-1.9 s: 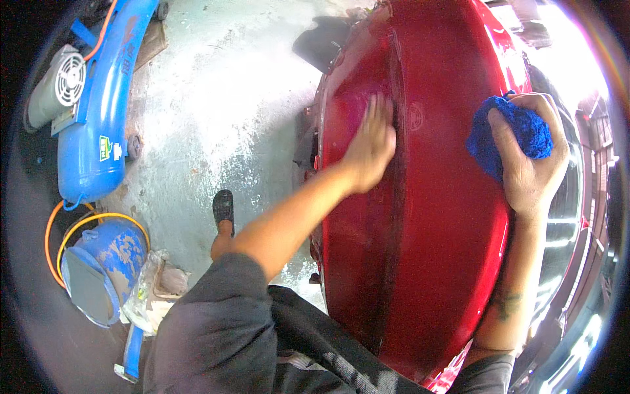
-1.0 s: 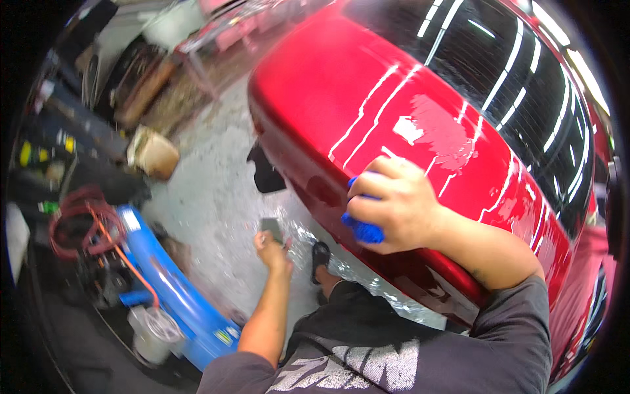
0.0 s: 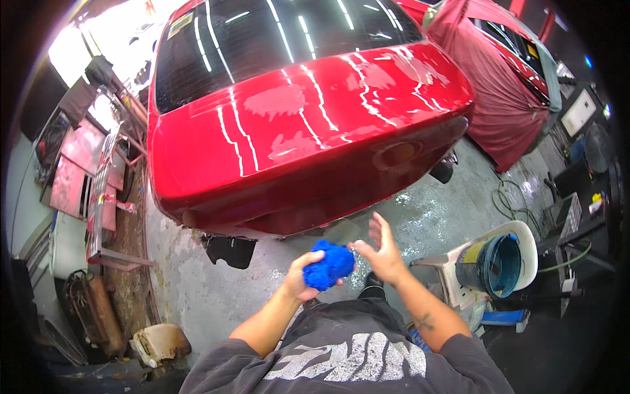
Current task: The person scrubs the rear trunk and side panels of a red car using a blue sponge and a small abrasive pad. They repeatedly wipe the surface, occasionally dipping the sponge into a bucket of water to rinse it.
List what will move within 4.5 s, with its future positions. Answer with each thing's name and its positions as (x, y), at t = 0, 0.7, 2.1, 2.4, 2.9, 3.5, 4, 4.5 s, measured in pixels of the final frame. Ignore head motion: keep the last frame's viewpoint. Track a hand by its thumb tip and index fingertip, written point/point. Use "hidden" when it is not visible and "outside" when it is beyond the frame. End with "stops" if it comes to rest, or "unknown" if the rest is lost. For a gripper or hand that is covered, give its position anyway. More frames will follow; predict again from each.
blue microfiber sponge: (329, 265) (510, 260) (475, 219) (365, 165) (223, 184) (210, 187) stops
small gray abrasive pad: (405, 271) (519, 270) (512, 293) (453, 311) (337, 300) hidden hidden hidden
left hand: (321, 250)/(342, 242) (516, 258)/(510, 259) (477, 196)/(486, 209) (371, 176)/(381, 151) (226, 198)/(231, 177) (208, 198)/(222, 183) stops
right hand: (354, 250)/(367, 219) (520, 276)/(523, 276) (513, 299)/(514, 299) (450, 313)/(455, 307) (343, 298)/(346, 291) (239, 230)/(251, 222) (262, 233)/(274, 229) (277, 211)/(292, 206)

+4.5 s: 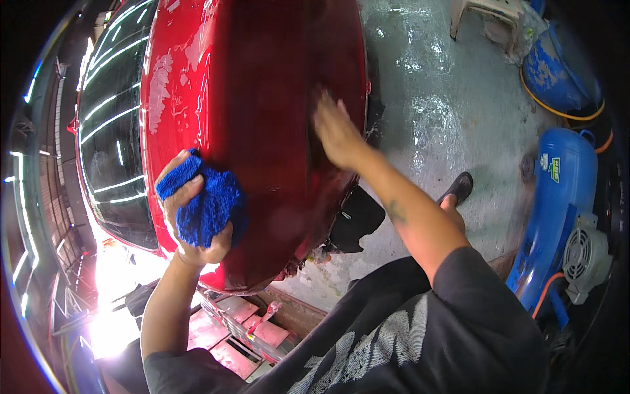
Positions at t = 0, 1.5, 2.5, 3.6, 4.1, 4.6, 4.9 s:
blue microfiber sponge: (205, 202) (203, 210) (203, 211) (202, 203) (200, 205) (201, 217) (183, 77)
small gray abrasive pad: hidden hidden hidden (358, 151) (357, 158) (362, 128) (358, 97)
left hand: (227, 220)/(198, 176) (221, 231)/(195, 187) (217, 232)/(191, 186) (215, 226)/(185, 179) (213, 227)/(180, 175) (215, 230)/(189, 188) (199, 74)/(179, 61)
right hand: (315, 123)/(317, 103) (349, 100)/(354, 79) (356, 120)/(367, 105) (350, 162)/(358, 155) (360, 166)/(362, 152) (359, 140)/(368, 118) (359, 109)/(366, 89)

